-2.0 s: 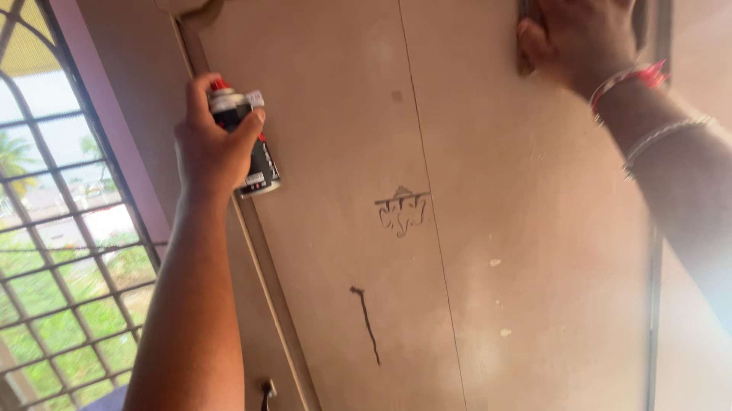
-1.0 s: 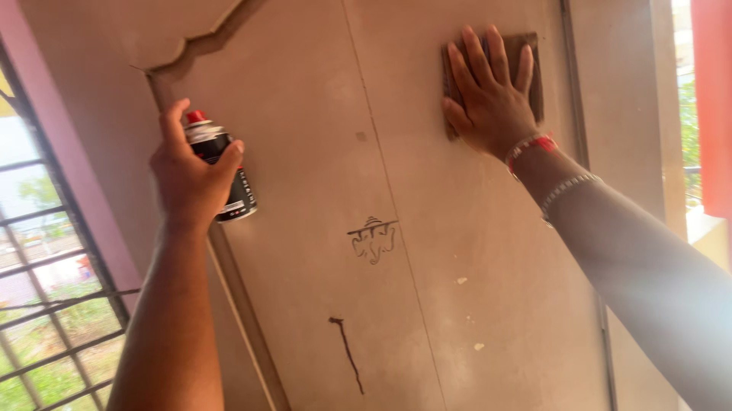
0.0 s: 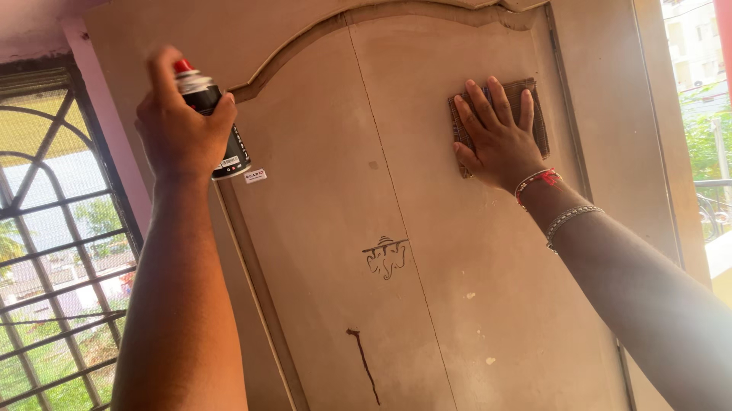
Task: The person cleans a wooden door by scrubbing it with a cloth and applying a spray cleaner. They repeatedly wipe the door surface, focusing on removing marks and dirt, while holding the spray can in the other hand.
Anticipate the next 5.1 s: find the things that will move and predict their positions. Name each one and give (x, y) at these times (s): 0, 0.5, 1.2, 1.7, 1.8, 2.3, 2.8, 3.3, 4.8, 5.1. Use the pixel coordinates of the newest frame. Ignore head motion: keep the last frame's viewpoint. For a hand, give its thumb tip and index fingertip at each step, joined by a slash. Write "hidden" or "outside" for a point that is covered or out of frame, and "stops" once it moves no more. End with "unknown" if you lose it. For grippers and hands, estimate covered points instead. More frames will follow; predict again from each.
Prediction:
black spray can with red nozzle: (212, 123) (195, 126) (198, 122) (200, 127) (201, 126) (193, 137) (221, 181) (221, 167) (199, 180) (199, 181)
folded brown cloth: (499, 128) (501, 111) (503, 112) (501, 113) (502, 111) (511, 105) (509, 114) (519, 113) (496, 108) (486, 118)
left hand: (225, 100)/(169, 50) (211, 101)/(156, 54) (214, 101)/(153, 48) (212, 103)/(166, 62) (212, 104)/(168, 65) (208, 116)/(165, 82) (239, 159)/(198, 128) (237, 149)/(188, 111) (217, 160)/(162, 122) (217, 159)/(167, 127)
right hand: (457, 147)/(460, 99) (458, 131)/(463, 84) (459, 131)/(464, 83) (458, 131)/(464, 83) (458, 132)/(464, 83) (465, 113)/(477, 64) (469, 131)/(469, 88) (473, 124)/(489, 76) (452, 125)/(453, 80) (447, 138)/(445, 91)

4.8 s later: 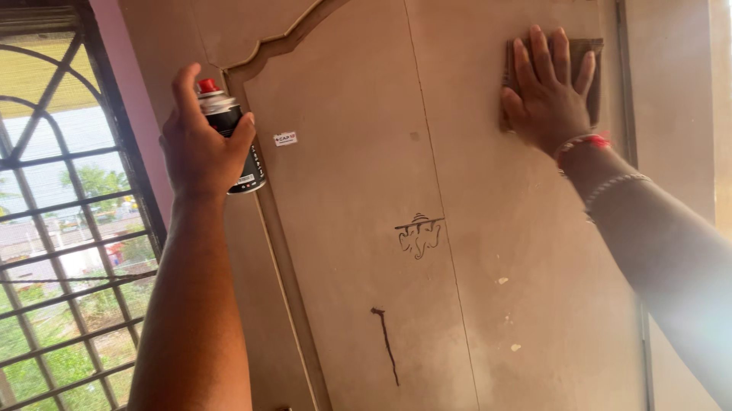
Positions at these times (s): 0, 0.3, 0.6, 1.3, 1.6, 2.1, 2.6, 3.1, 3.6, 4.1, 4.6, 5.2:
black spray can with red nozzle: (230, 139) (229, 141) (225, 139) (224, 127) (215, 124) (221, 140) (222, 125) (212, 143) (219, 140) (229, 138) (284, 133) (337, 122)
folded brown cloth: (551, 85) (539, 94) (542, 89) (529, 89) (518, 90) (543, 70) (562, 81) (501, 99) (539, 91) (552, 86) (576, 81) (597, 120)
left hand: (249, 118)/(195, 69) (248, 118)/(199, 76) (242, 117)/(197, 75) (243, 104)/(199, 63) (235, 102)/(189, 59) (240, 116)/(196, 75) (240, 99)/(193, 57) (230, 118)/(176, 72) (240, 118)/(193, 76) (248, 117)/(202, 76) (300, 110)/(267, 72) (347, 96)/(309, 54)
right hand: (499, 100)/(506, 51) (492, 114)/(496, 63) (491, 110)/(498, 58) (486, 103)/(491, 53) (481, 106)/(482, 57) (494, 91)/(492, 44) (506, 97)/(513, 51) (469, 123)/(466, 77) (493, 111)/(497, 61) (498, 102)/(518, 48) (518, 102)/(531, 51) (545, 157)/(543, 108)

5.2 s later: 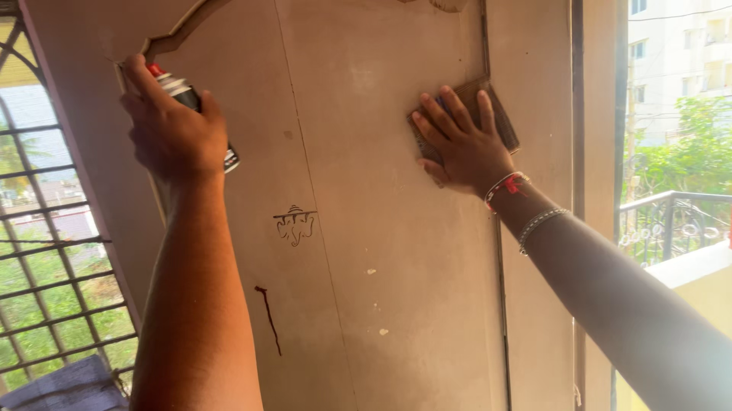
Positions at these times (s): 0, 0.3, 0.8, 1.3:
black spray can with red nozzle: (192, 120) (180, 121) (174, 106) (184, 110)
folded brown cloth: (463, 128) (441, 129) (447, 118) (444, 91)
left hand: (207, 96)/(147, 61) (192, 101)/(127, 58) (189, 84)/(124, 31) (195, 88)/(146, 47)
right hand: (418, 160)/(416, 113) (400, 157)/(400, 108) (398, 151)/(401, 100) (390, 123)/(399, 69)

